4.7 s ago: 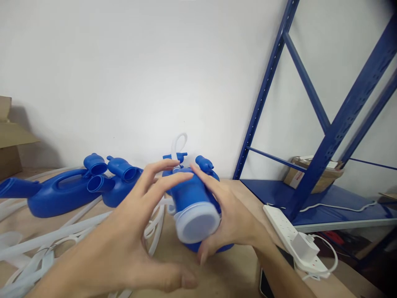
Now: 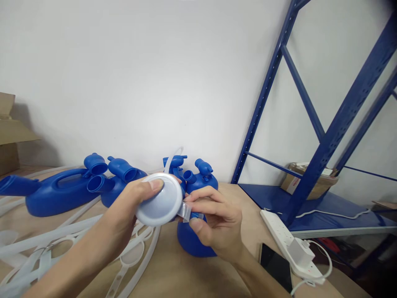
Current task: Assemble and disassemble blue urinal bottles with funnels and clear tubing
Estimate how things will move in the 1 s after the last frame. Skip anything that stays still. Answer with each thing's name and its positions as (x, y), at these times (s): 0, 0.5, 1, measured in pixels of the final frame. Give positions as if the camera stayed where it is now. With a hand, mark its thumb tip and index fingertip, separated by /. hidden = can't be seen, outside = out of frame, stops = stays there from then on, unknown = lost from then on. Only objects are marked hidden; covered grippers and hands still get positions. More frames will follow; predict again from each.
blue funnel with handle: (163, 197) (166, 196) (205, 238)
clear tube with cap: (176, 151) (171, 143) (202, 158)
left hand: (164, 178)/(178, 182) (166, 185)/(173, 171) (202, 282)/(222, 218)
right hand: (186, 220)/(185, 207) (190, 219)/(183, 190) unknown

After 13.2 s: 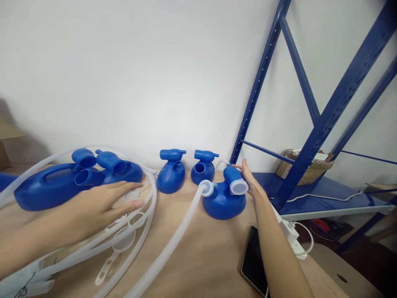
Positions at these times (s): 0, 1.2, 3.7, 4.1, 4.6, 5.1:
blue funnel with handle: (234, 180) (246, 191) (249, 187) (233, 207) (184, 235) (184, 235)
clear tube with cap: (220, 163) (225, 154) (101, 221) (104, 244) (95, 212) (87, 215)
left hand: (141, 196)/(141, 185) (223, 150)/(223, 161) (135, 146)/(135, 140) (115, 178)/(110, 172) (89, 178)/(78, 175) unknown
right hand: (239, 157)/(230, 167) (237, 173)/(230, 163) (253, 168)/(241, 169) (221, 178)/(215, 179) (198, 197)/(189, 178) (198, 156)/(206, 148)

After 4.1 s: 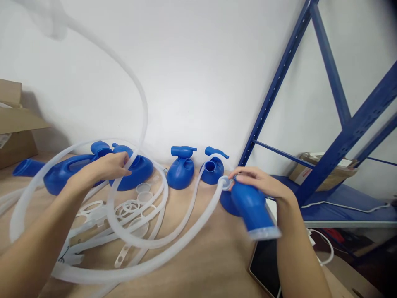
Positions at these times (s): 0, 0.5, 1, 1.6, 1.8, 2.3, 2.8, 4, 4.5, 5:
blue funnel with handle: (252, 209) (200, 232) stops
blue funnel with handle: (216, 152) (216, 152) (212, 152) (208, 154) (208, 154) (206, 155) (204, 157) (192, 176) (188, 169) (185, 169)
clear tube with cap: (121, 232) (112, 202) (105, 204) (94, 206) stops
white plastic ring: hidden hidden hidden hidden hidden (155, 195) (158, 176) (171, 171) (168, 165) (167, 162)
translucent lid with strap: (145, 192) (145, 192) (145, 192) (145, 192) (145, 192) (145, 192) (145, 192) (145, 192) (148, 185) (156, 160)
left hand: (130, 171)/(126, 165) (107, 170)/(97, 166) unknown
right hand: (236, 179)/(229, 179) (210, 196)/(201, 177) (209, 155)/(217, 147) (210, 164)/(209, 148) (207, 165)/(209, 149) (215, 164)/(205, 151) (206, 165)/(201, 151) (189, 190)/(193, 162) (186, 182)/(189, 157) (181, 182)/(184, 156)

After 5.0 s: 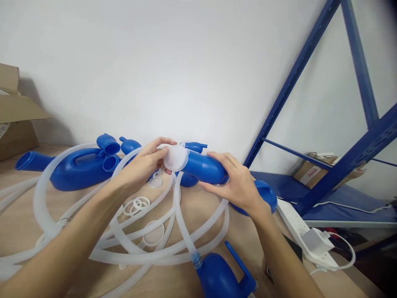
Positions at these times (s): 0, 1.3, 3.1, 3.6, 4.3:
blue funnel with handle: (205, 168) (216, 193) (256, 158) (231, 161) (227, 161)
white plastic ring: (185, 160) (197, 167) (242, 137) (217, 139) (213, 140)
translucent lid with strap: (175, 157) (191, 170) (242, 133) (218, 138) (211, 138)
left hand: (171, 146)/(175, 145) (196, 168)/(205, 140) unknown
right hand: (200, 181)/(204, 153) (207, 203)/(208, 173) (258, 163)/(248, 149) (234, 158)/(227, 163) (226, 161)/(221, 152)

